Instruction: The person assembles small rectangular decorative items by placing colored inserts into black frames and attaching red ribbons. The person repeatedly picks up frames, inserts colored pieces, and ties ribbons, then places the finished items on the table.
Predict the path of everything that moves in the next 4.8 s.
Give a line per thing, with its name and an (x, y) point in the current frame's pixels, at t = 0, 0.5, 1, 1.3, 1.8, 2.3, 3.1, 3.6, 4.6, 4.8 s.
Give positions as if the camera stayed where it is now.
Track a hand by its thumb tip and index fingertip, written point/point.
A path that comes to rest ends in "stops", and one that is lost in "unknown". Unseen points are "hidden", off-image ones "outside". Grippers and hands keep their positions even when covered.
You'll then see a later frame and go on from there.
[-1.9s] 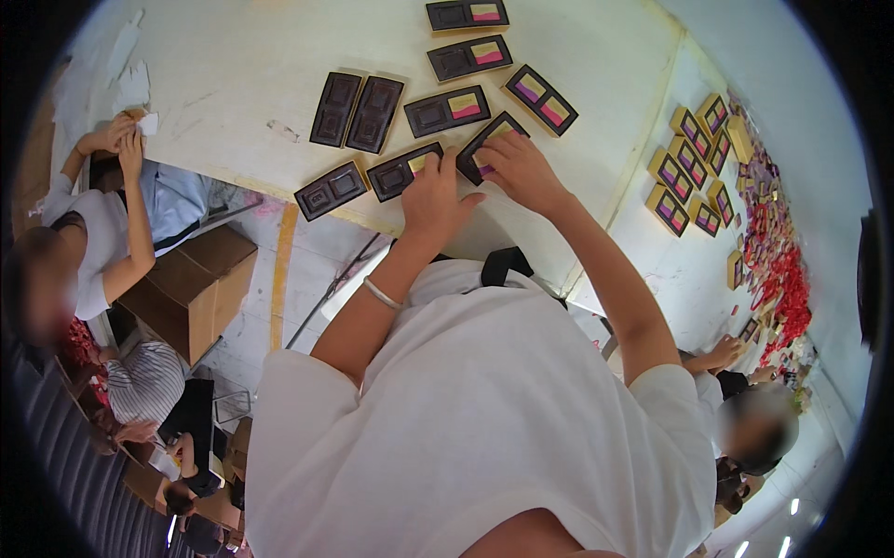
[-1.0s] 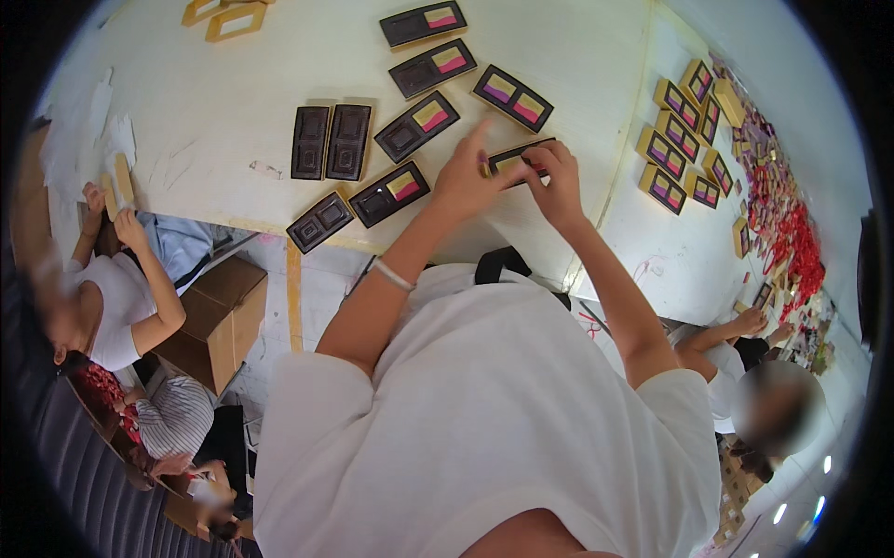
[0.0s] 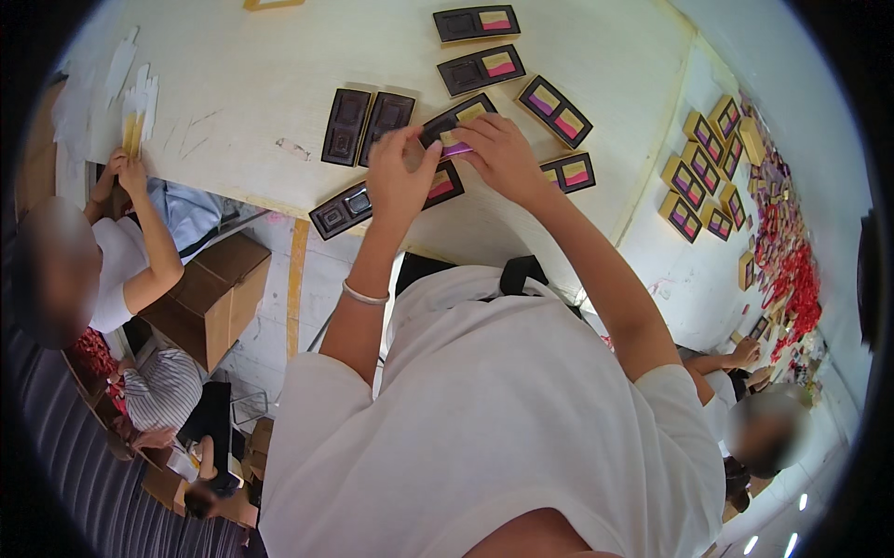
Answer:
black and gold two-slot tray: (564, 174) (564, 174) (564, 174) (633, 219) (702, 265) stops
black and gold two-slot tray: (556, 112) (556, 112) (572, 119) (665, 155) (693, 183) stops
black and gold two-slot tray: (458, 123) (461, 128) (507, 135) (618, 166) (649, 160) (691, 233) stops
purple and gold insert: (455, 142) (440, 140) (493, 136) (614, 166) (651, 173) (683, 181) (683, 181) hidden hidden hidden
left hand: (438, 150)/(423, 130) (436, 158)/(426, 123) (479, 154)/(485, 118) (507, 175)/(504, 125) (427, 195)/(417, 158) (453, 184)/(436, 142) (721, 316)/(715, 307) (771, 253)/(759, 249) (777, 178)/(770, 191) (769, 173)/(774, 184)
right hand: (462, 157)/(456, 135) (448, 141)/(440, 132) (512, 118)/(527, 84) (626, 153)/(645, 129) (615, 151)/(641, 132) (706, 213)/(724, 208) (754, 271)/(761, 273) (774, 236)/(778, 237) (775, 170)/(776, 168) (772, 179)/(773, 180)

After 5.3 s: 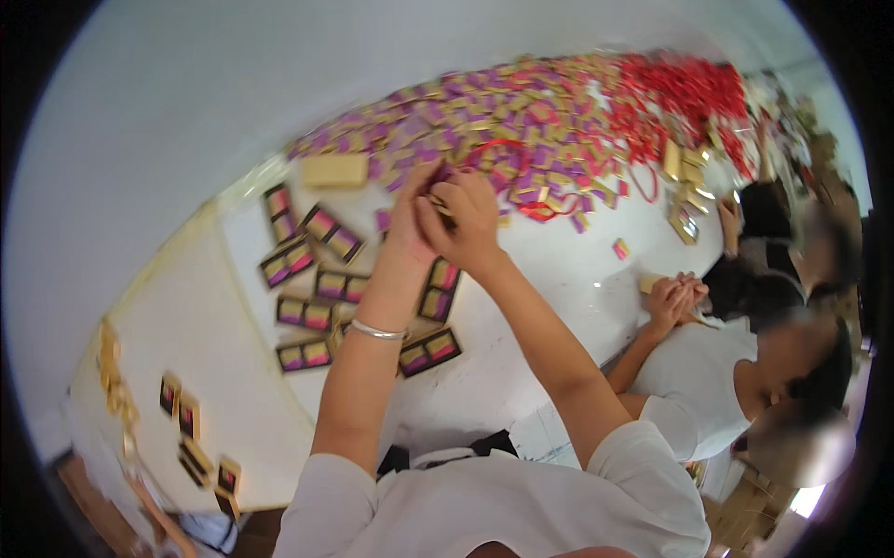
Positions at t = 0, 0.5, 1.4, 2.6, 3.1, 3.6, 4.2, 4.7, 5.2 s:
handful of purple and gold inserts: (441, 204) (254, 431) (197, 500) (185, 467) (184, 466) (187, 469) (196, 468) (192, 483) (204, 496)
purple and gold insert: hidden hidden (186, 484) (179, 390) (169, 404) stops
purple and gold insert: hidden hidden hidden hidden (173, 458) (176, 440) (188, 452) (196, 418) (182, 433)
left hand: (426, 164)/(438, 169) (245, 406)/(255, 406) (180, 487)/(189, 481) (168, 449)/(178, 455) (158, 442)/(177, 446) (167, 447)/(181, 449) (181, 448)/(193, 454) (175, 464)/(186, 468) (177, 474)/(194, 477)
right hand: (419, 202)/(434, 196) (246, 447)/(234, 425) (176, 478)/(183, 479) (181, 388)/(178, 388) (179, 460)/(171, 453) (179, 444)/(180, 437) (198, 448)/(187, 445) (199, 415)/(197, 414) (197, 486)/(194, 479)

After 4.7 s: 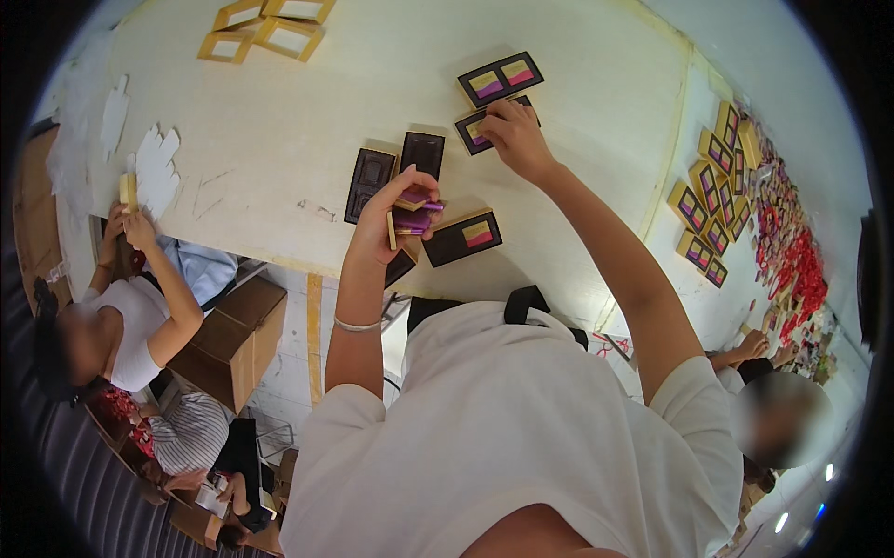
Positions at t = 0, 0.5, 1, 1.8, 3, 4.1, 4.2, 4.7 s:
black and gold two-slot tray: (462, 239) (462, 239) (462, 239) (456, 234) (628, 223) stops
black and gold two-slot tray: (420, 158) (420, 158) (420, 158) (420, 158) (420, 158) (512, 217) (528, 216) (528, 216)
handful of purple and gold inserts: (413, 218) (435, 253) (430, 302) (433, 290) (424, 298) (470, 249) (476, 252) (469, 238)
purple and gold insert: (479, 133) (598, 152) stops
purple and gold insert: hidden (430, 244) (442, 290) (441, 247) (637, 249) stops
purple and gold insert: hidden hidden hidden hidden hidden (492, 235) (498, 245) (509, 201)
left hand: (407, 165)/(431, 187) (408, 185)/(444, 210) (432, 264)/(442, 267) (433, 257)/(444, 265) (423, 253)/(445, 243) (492, 223)/(491, 218) (503, 228)/(501, 222) (486, 200)/(479, 197)
right hand: (487, 134)/(485, 130) (450, 231)/(445, 215) (460, 285)/(453, 266) (456, 233)/(459, 226) (450, 279)/(432, 272) (507, 231)/(517, 198) (507, 251)/(506, 224) (504, 210)/(509, 198)

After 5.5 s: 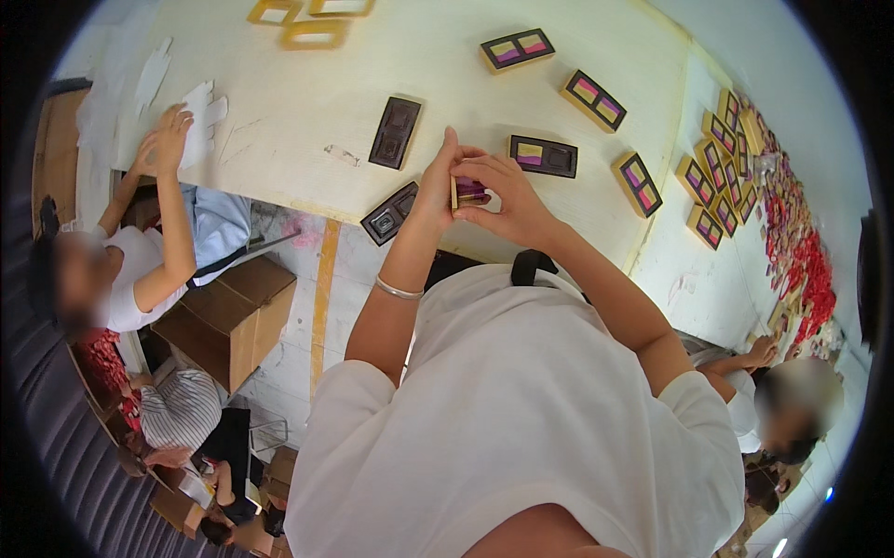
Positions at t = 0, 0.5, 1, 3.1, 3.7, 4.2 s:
black and gold two-slot tray: (395, 133) (395, 133) (395, 133) (395, 133) (396, 132) (496, 135)
handful of purple and gold inserts: (469, 191) (447, 200) (505, 209) (422, 232) hidden hidden
pink and gold insert: hidden (463, 159) (531, 184) (610, 158) stops
purple and gold insert: hidden hidden hidden hidden (419, 154) (525, 149)
left hand: (444, 128)/(482, 154) (445, 154)/(471, 168) (536, 193)/(533, 184) (397, 180)/(428, 183) (388, 155)/(357, 147) (476, 142)/(469, 122)
right hand: (464, 208)/(456, 173) (472, 181)/(468, 142) (540, 207)/(539, 184) (440, 224)/(423, 204) (426, 161)/(417, 153) (526, 147)/(523, 133)

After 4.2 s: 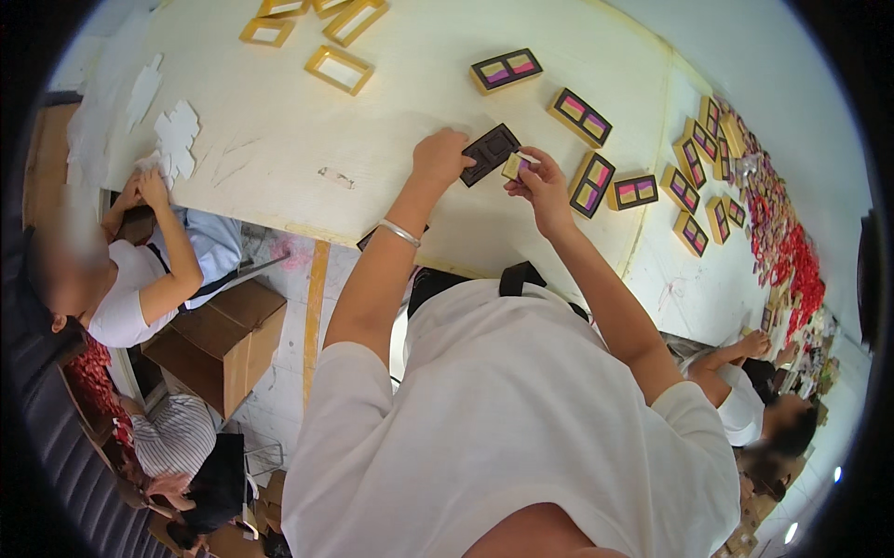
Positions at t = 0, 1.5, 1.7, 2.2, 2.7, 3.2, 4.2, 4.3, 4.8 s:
black and gold two-slot tray: (486, 155) (501, 169) stops
black and gold two-slot tray: (367, 240) (367, 240) (367, 240) (367, 240) (367, 240) (396, 234) (529, 221) stops
handful of purple and gold inserts: hidden (451, 175) (471, 192) (482, 235) (445, 256) (455, 249) (470, 236) (482, 236) hidden
purple and gold insert: (515, 167) (490, 174) (489, 174) (487, 172) (487, 172) (487, 172) (487, 172) (487, 172) (483, 166)
purple and gold insert: hidden hidden hidden (510, 195) (471, 245) (418, 227) (513, 222) stops
left hand: (467, 162)/(460, 142) (435, 131)/(457, 141) (431, 137)/(470, 139) (484, 184)/(501, 197) (468, 224)/(473, 208) (392, 252)/(374, 229) (481, 194)/(488, 190) (462, 179)/(493, 184) (496, 204)/(480, 155)
right hand: (517, 166)/(513, 153) (497, 182)/(501, 168) (480, 215)/(483, 182) (512, 209)/(515, 196) (486, 258)/(473, 232) (428, 242)/(425, 230) (519, 232)/(523, 219) (518, 245)/(522, 224) (544, 218)/(543, 210)

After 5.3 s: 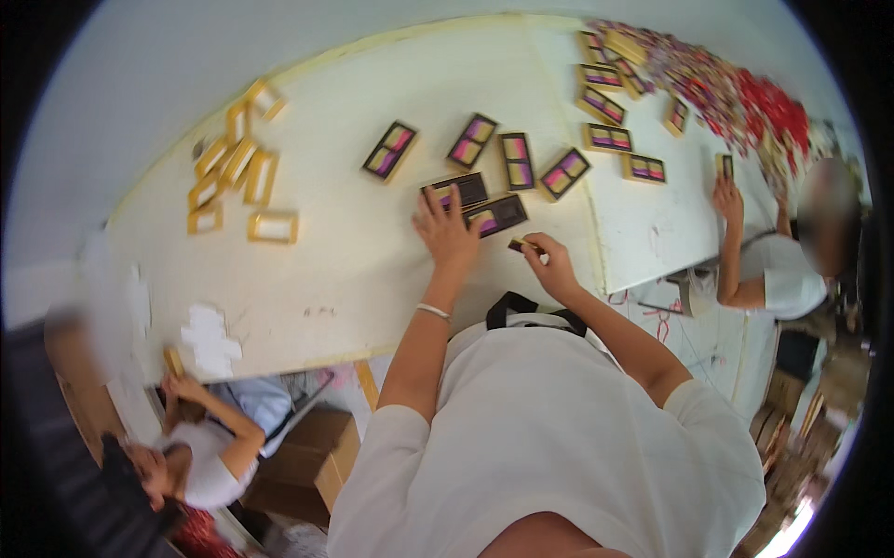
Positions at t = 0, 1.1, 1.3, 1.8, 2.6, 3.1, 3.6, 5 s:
purple and gold insert: (524, 248) (691, 138) hidden hidden hidden hidden hidden hidden
handful of pink and gold inserts: hidden hidden hidden hidden hidden (712, 90) (726, 96) (459, 274)
left hand: (483, 217)/(455, 187) (650, 240)/(655, 227) (647, 243)/(653, 231) (660, 238)/(667, 227) (719, 78)/(715, 89) (711, 71)/(714, 79) (723, 70)/(729, 77) (468, 256)/(476, 266)
right hand: (524, 250)/(525, 243) (694, 133)/(689, 135) (703, 94)/(700, 95) (717, 81)/(726, 76) (713, 76)/(714, 72) (710, 81)/(711, 91) (726, 73)/(726, 73) (485, 250)/(472, 241)

